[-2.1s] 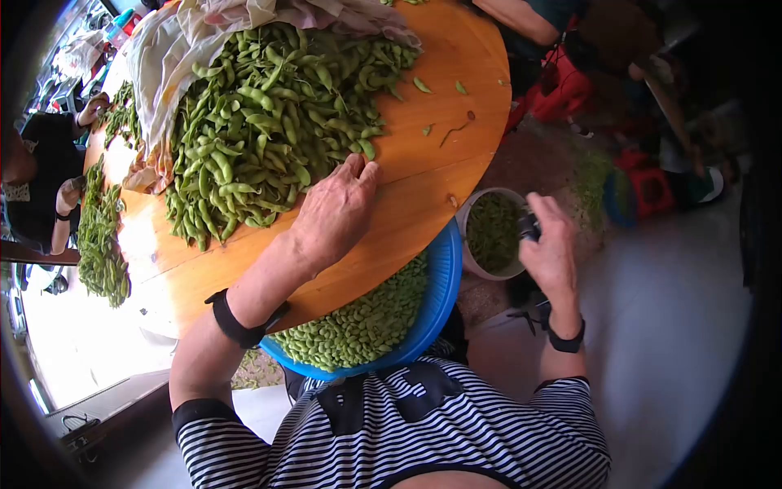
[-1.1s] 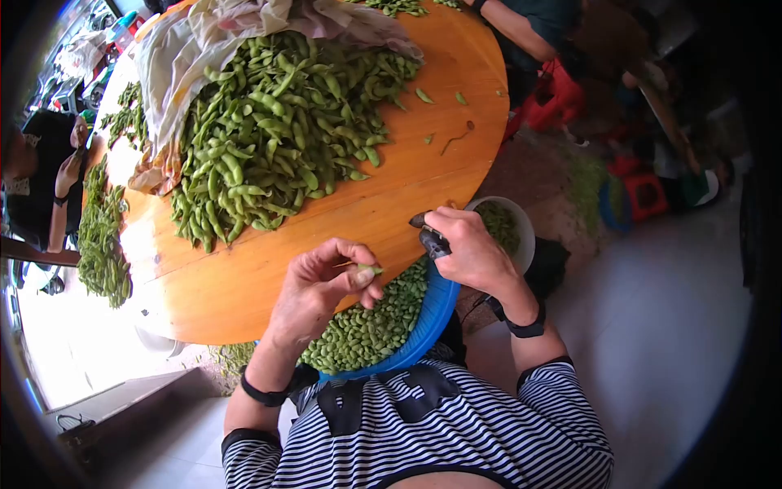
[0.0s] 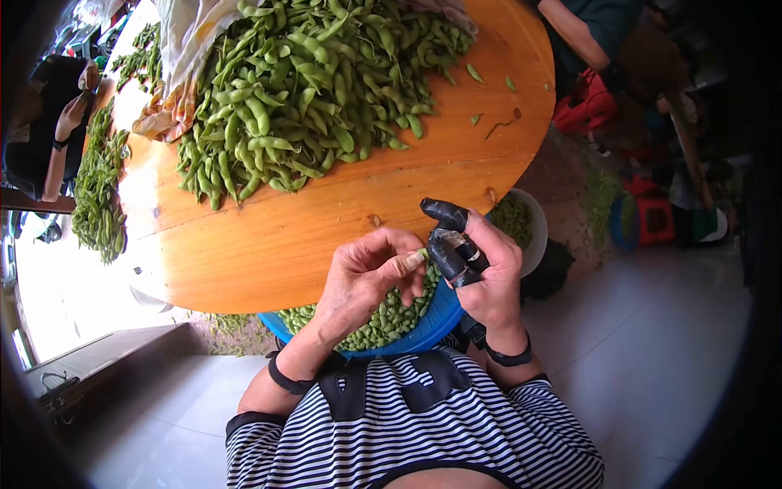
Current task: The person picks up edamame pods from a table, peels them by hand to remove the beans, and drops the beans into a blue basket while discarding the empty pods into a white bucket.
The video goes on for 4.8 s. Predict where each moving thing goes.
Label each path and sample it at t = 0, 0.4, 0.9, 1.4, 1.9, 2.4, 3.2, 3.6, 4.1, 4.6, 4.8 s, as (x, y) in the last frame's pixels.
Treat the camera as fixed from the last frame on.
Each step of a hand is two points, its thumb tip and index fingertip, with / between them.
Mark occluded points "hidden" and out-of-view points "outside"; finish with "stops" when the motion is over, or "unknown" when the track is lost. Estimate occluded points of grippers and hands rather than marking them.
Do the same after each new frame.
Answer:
green edamame pod: (419, 256) (425, 242) (431, 254) (420, 251) (425, 251) (435, 264) hidden hidden hidden hidden hidden
green edamame pod: (396, 143) (396, 143) (396, 143) (396, 143) (396, 143) (396, 143) (397, 142) (434, 231) (442, 260) hidden hidden
left hand: (417, 256)/(424, 254) (419, 250)/(418, 251) (410, 250)/(416, 257) (409, 262)/(410, 239) (419, 259)/(425, 249) (424, 268)/(436, 273) (402, 148)/(414, 135) (435, 242)/(429, 235) (439, 268)/(422, 247) (381, 290)/(396, 287) (388, 285)/(402, 276)
right hand: (445, 250)/(437, 207) (454, 273)/(430, 255) (465, 253)/(442, 261) (449, 282)/(442, 265) (449, 292)/(451, 265) (464, 290)/(461, 264) (522, 247)/(520, 224) (472, 263)/(459, 256) (471, 264)/(454, 263) (499, 254)/(494, 219) (477, 269)/(473, 244)

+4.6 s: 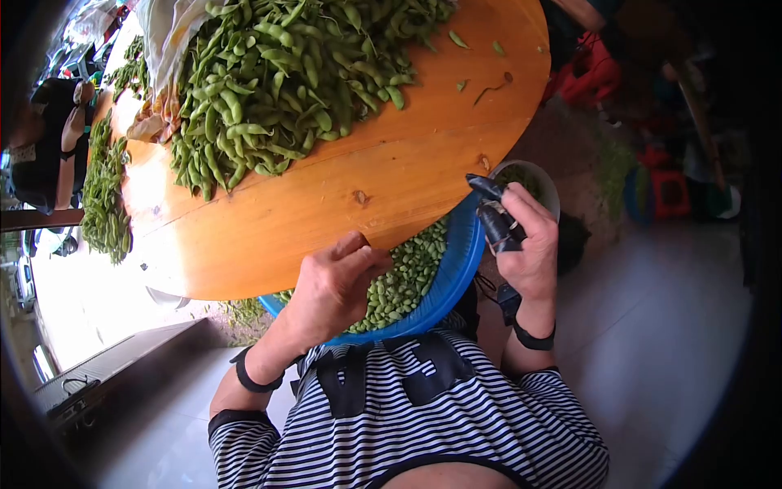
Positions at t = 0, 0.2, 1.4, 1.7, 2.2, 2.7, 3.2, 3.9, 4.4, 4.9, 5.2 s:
plump green edamame pod: (396, 97) (396, 97) (437, 162) (424, 201) (422, 218) (412, 204) (423, 212) hidden hidden hidden hidden
green edamame pod: hidden hidden (412, 95) (412, 95) (412, 95) (412, 95) (412, 95) (413, 79) (458, 182) (428, 217) (422, 219)
left hand: (368, 268)/(383, 264) (376, 262)/(388, 252) (428, 175)/(429, 174) (418, 205)/(419, 209) (435, 223)/(430, 229) (411, 216)/(420, 231) (410, 218)/(428, 219) (402, 105)/(413, 94) (441, 193)/(443, 188) (412, 216)/(412, 218) (423, 232)/(418, 231)
right hand: (493, 224)/(483, 185) (469, 242)/(462, 214) (487, 203)/(473, 168) (455, 228)/(446, 219) (456, 238)/(440, 219) (443, 247)/(438, 213) (451, 234)/(452, 206) (557, 222)/(554, 188) (480, 224)/(452, 189) (461, 221)/(434, 207) (452, 233)/(434, 227)

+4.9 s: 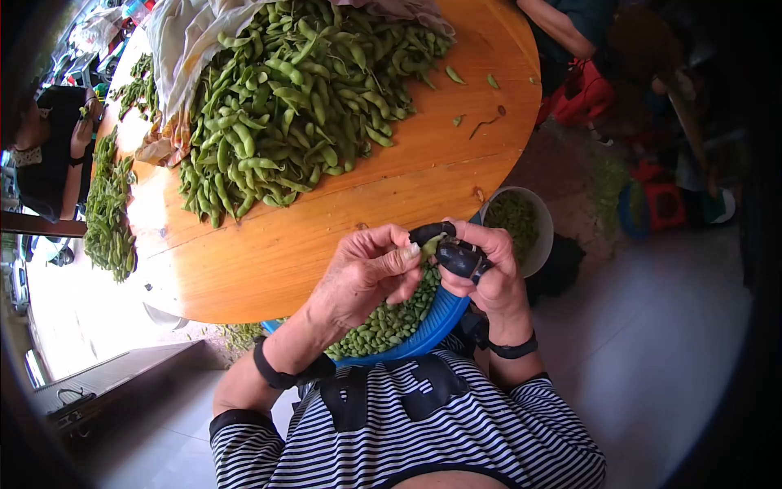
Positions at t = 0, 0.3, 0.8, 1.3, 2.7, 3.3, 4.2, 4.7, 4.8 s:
green edamame pod: hidden hidden hidden hidden (451, 168) (445, 205) (438, 235) (529, 236) hidden
left hand: (414, 248)/(414, 249) (424, 262)/(419, 261) (422, 254)/(420, 266) (412, 258)/(429, 258) (445, 184)/(431, 178) (424, 220)/(425, 209) (411, 249)/(438, 206) (422, 174)/(443, 160) (409, 128)/(435, 109)
right hand: (459, 251)/(434, 239) (451, 262)/(434, 257) (447, 275)/(438, 248) (444, 286)/(443, 249) (493, 226)/(468, 198) (473, 245)/(448, 229) (457, 261)/(451, 240) (547, 265)/(546, 238) (549, 265)/(549, 237)

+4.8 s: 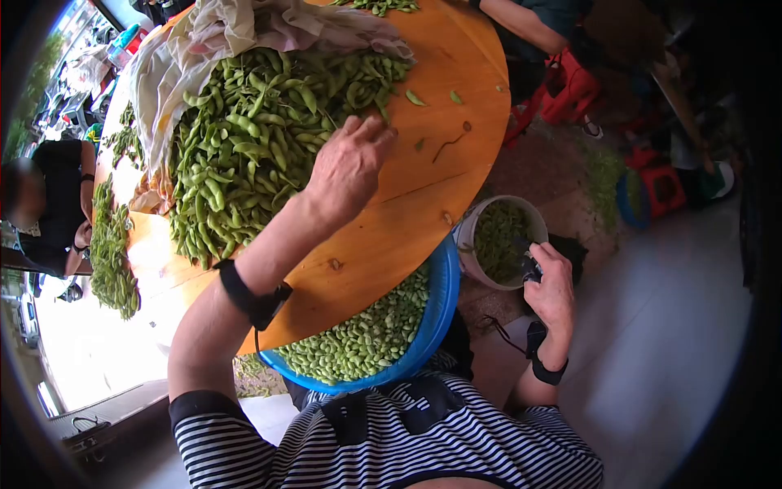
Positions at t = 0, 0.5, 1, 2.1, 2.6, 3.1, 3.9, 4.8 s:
green edamame pod: hidden hidden hidden (352, 289) (378, 299) (378, 289) (376, 282) (376, 293)
left hand: (369, 162)/(393, 138) (367, 153)/(377, 138) (359, 149)/(371, 134) (338, 301)/(337, 295) (371, 313)/(359, 306) (377, 299)/(375, 297) (373, 285)/(383, 295) (366, 300)/(376, 292)
right hand: (531, 279)/(529, 250) (517, 278)/(514, 249) (500, 276)/(495, 246) (386, 305)/(371, 303) (415, 305)/(387, 295) (406, 308)/(397, 289) (400, 307)/(393, 277) (410, 303)/(392, 283)

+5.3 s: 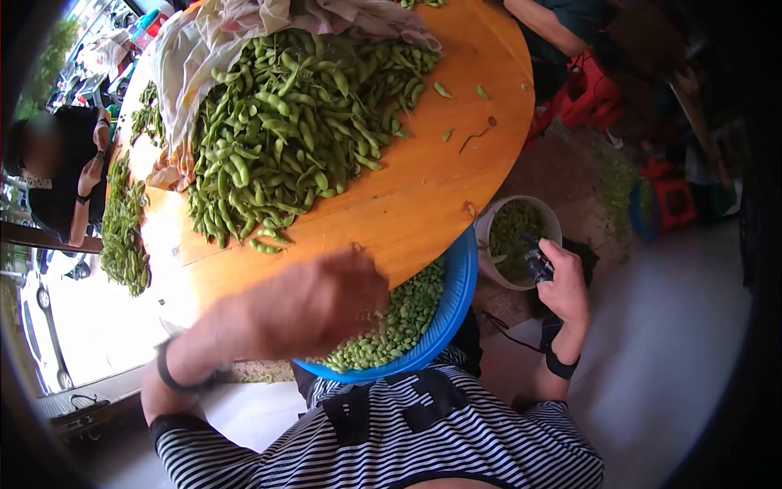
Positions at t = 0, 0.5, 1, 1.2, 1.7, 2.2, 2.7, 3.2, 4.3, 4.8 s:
small edamame pod: hidden hidden hidden hidden (437, 228) (470, 223) hidden hidden hidden hidden
green edamame pod: hidden hidden hidden hidden hidden hidden hidden hidden (419, 231) (415, 270)
left hand: (369, 325)/(377, 315) (387, 124)/(407, 101) (394, 125)/(409, 112) (400, 127)/(404, 124) (429, 230)/(423, 226) (465, 222)/(465, 224) (443, 201)/(449, 192) (382, 153)/(401, 140) (406, 240)/(409, 240) (402, 271)/(401, 277)
right hand: (537, 273)/(531, 246) (533, 267)/(528, 241) (514, 268)/(507, 241) (500, 253)/(489, 222) (460, 238)/(445, 223) (484, 240)/(482, 205) (542, 228)/(552, 217) (543, 249)/(550, 221) (441, 256)/(432, 253) (447, 285)/(424, 258)

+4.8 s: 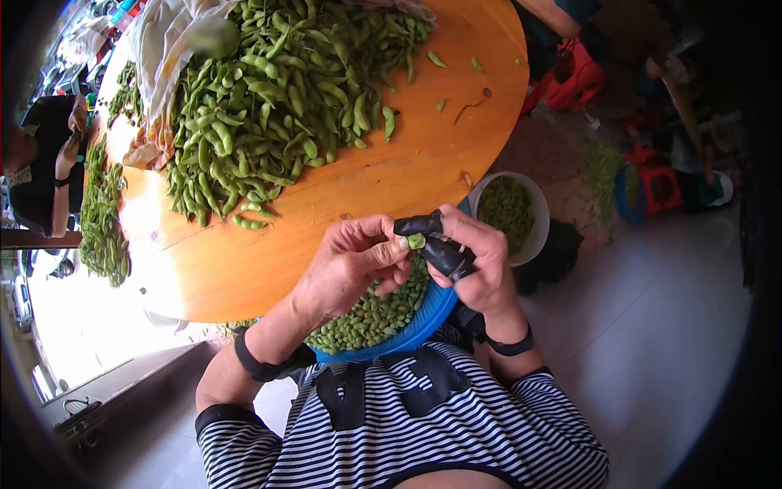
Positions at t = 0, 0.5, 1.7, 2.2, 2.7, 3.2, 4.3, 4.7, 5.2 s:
plump green edamame pod: (389, 122) (389, 122) (428, 201) (392, 236) (385, 251) (377, 235) hidden hidden hidden
green edamame pod: hidden hidden hidden hidden hidden hidden hidden (376, 111) (365, 193)
short edamame pod: (477, 64) (477, 64) (477, 64) (477, 64) (477, 64) (477, 64) (477, 64) (457, 67) (431, 72)
slim curved edamame pod: (436, 59) (436, 59) (436, 59) (436, 59) (436, 59) (436, 59) (436, 59) (436, 59) (420, 68)
left hand: (403, 241)/(401, 248) (361, 317)/(359, 317) (410, 207)/(409, 199) (388, 246)/(380, 244) (398, 253)/(391, 251) (372, 234)/(391, 245) (364, 159)/(384, 135) (347, 139)/(362, 114) (350, 212)/(361, 186)
right hand: (449, 256)/(426, 227) (460, 264)/(446, 235) (459, 231)/(444, 220) (424, 268)/(411, 241) (416, 266)/(403, 255) (412, 274)/(405, 243) (548, 236)/(542, 204) (465, 74)/(468, 63) (439, 83)/(424, 65)

